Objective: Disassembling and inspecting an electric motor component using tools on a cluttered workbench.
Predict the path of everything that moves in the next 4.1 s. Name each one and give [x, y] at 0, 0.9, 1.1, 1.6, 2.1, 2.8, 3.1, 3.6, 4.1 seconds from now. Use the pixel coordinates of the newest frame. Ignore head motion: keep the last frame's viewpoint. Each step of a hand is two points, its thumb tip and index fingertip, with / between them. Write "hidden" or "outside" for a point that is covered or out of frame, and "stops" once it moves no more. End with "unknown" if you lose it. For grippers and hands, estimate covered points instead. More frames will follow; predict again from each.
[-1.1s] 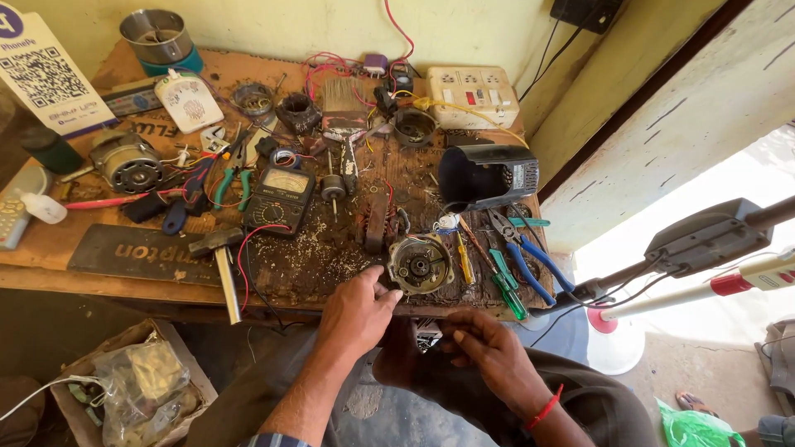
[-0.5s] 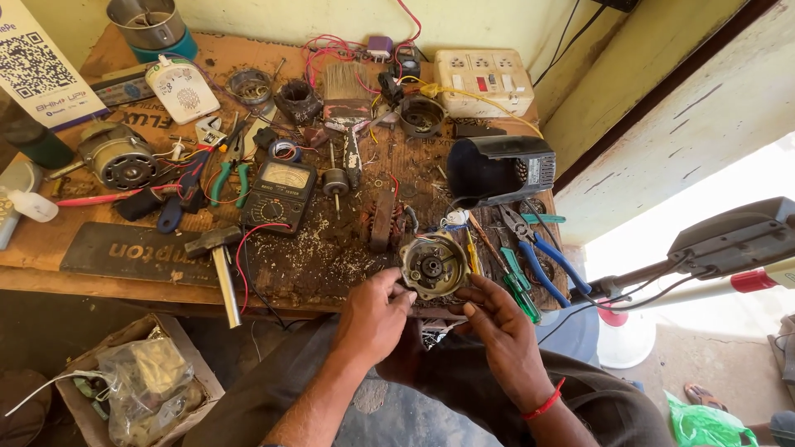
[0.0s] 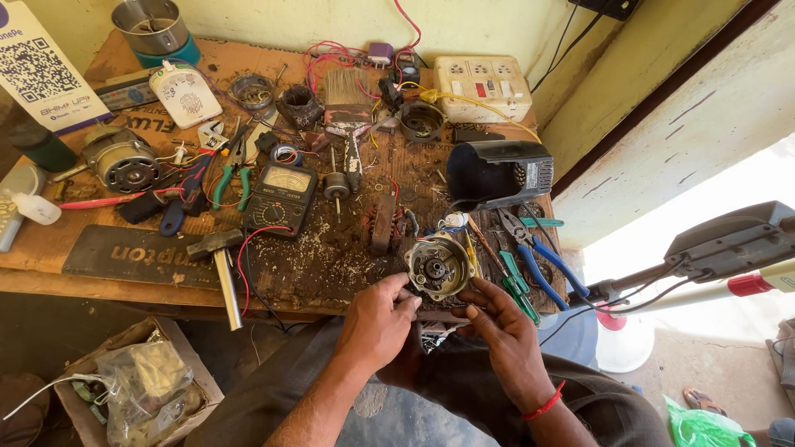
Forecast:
left hand: [417, 301]/[417, 279] [411, 300]/[406, 279] [409, 300]/[402, 279] [410, 298]/[397, 277] [416, 293]/[400, 268] [437, 280]/[417, 248] [436, 266]/[419, 239] [377, 261]/[362, 238] outside
right hand: [473, 308]/[472, 279] [467, 313]/[465, 284] [464, 316]/[462, 286] [450, 335]/[445, 326] [524, 362]/[514, 339] [554, 397]/[550, 389] [540, 408]/[534, 397] [617, 367]/[608, 351] [612, 368]/[610, 350]

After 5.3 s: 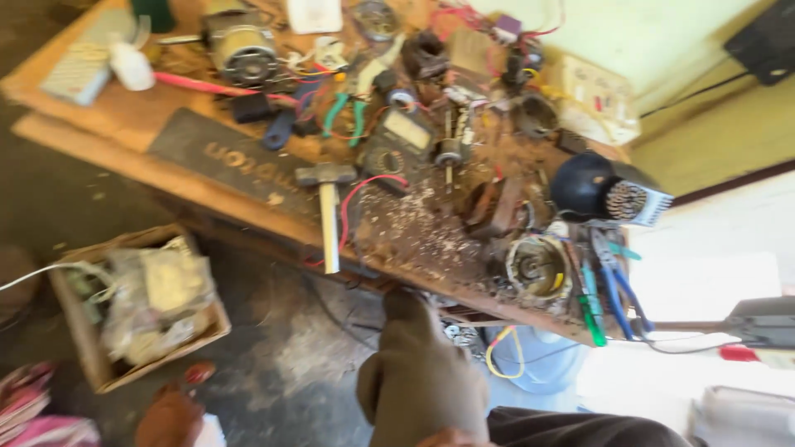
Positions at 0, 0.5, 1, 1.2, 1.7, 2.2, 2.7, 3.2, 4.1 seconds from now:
small oil bottle with red nozzle: [199, 372] [213, 368] [233, 362] [327, 315] [640, 375] [617, 334] [600, 317] [602, 310] [601, 307]

